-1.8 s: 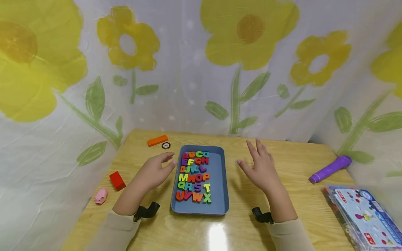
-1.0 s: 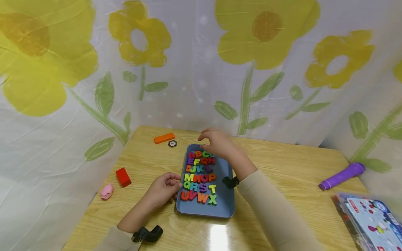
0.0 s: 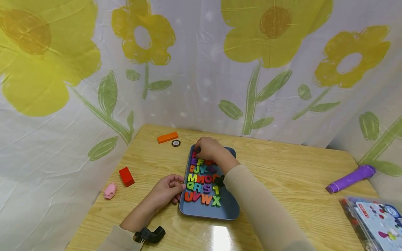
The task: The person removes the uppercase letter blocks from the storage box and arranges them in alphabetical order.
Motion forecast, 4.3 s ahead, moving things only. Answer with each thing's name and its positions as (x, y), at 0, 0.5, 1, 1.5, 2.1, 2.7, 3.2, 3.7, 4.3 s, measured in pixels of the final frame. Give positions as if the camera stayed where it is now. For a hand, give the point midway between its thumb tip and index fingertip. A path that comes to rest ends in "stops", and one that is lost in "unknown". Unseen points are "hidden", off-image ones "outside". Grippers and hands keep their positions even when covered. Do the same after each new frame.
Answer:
red letter A block: (195, 154) (195, 153) (198, 148) (231, 140) (243, 157) stops
right hand: (190, 153) (190, 154) (194, 150) (227, 143) (237, 159) (237, 160) (236, 153) (208, 142) (197, 153)

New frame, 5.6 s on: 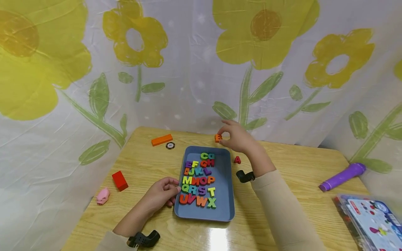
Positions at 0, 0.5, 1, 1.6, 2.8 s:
orange letter B block: (218, 138) (245, 153) (245, 160) stops
right hand: (214, 140) (240, 153) (240, 160) (238, 152) (199, 155)

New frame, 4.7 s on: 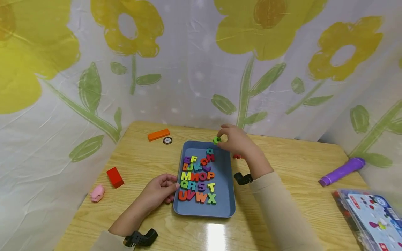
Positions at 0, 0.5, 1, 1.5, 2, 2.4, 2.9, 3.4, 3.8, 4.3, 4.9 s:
green letter C block: (217, 140) (256, 152) (254, 155) stops
teal letter D block: (210, 151) (210, 151) (210, 151) (210, 151) (210, 151) (209, 152) (210, 152) (210, 153) (210, 153) (209, 153) (240, 137)
right hand: (213, 141) (250, 151) (248, 155) (238, 143) (206, 146) (205, 150) (206, 151) (206, 152) (206, 153) (206, 155) (234, 140)

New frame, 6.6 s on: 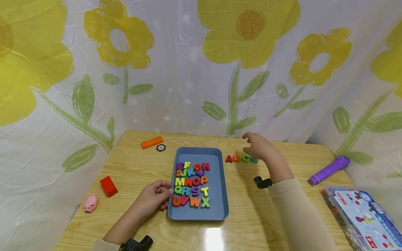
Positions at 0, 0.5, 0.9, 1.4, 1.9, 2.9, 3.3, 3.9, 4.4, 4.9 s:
purple letter E block: (180, 165) (180, 165) (180, 165) (180, 166) (179, 164) (228, 162) (228, 166) stops
right hand: (236, 143) (184, 155) (176, 159) (175, 165) (175, 163) (225, 163) (225, 167) (224, 163) (198, 151) (185, 163)

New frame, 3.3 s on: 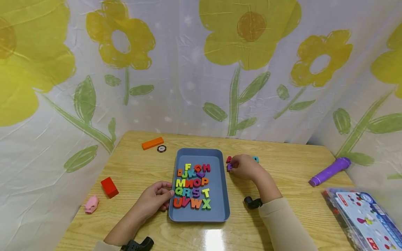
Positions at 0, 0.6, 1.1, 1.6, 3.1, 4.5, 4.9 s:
yellow letter F block: (188, 167) (188, 167) (188, 167) (188, 167) (233, 153) (238, 167) (238, 167)
right hand: (226, 168) (225, 164) (199, 152) (185, 163) (228, 154) (224, 154) (198, 156)

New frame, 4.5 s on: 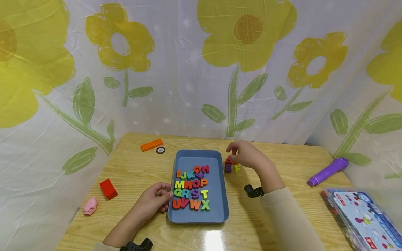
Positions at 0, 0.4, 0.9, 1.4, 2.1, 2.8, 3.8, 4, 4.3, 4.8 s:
red-orange letter G block: (197, 169) (197, 169) (196, 169) (196, 169) (198, 163) (242, 158) (246, 169) stops
right hand: (223, 155) (197, 157) (192, 169) (191, 167) (194, 166) (234, 159) (241, 169) (237, 164) (215, 156) (200, 167)

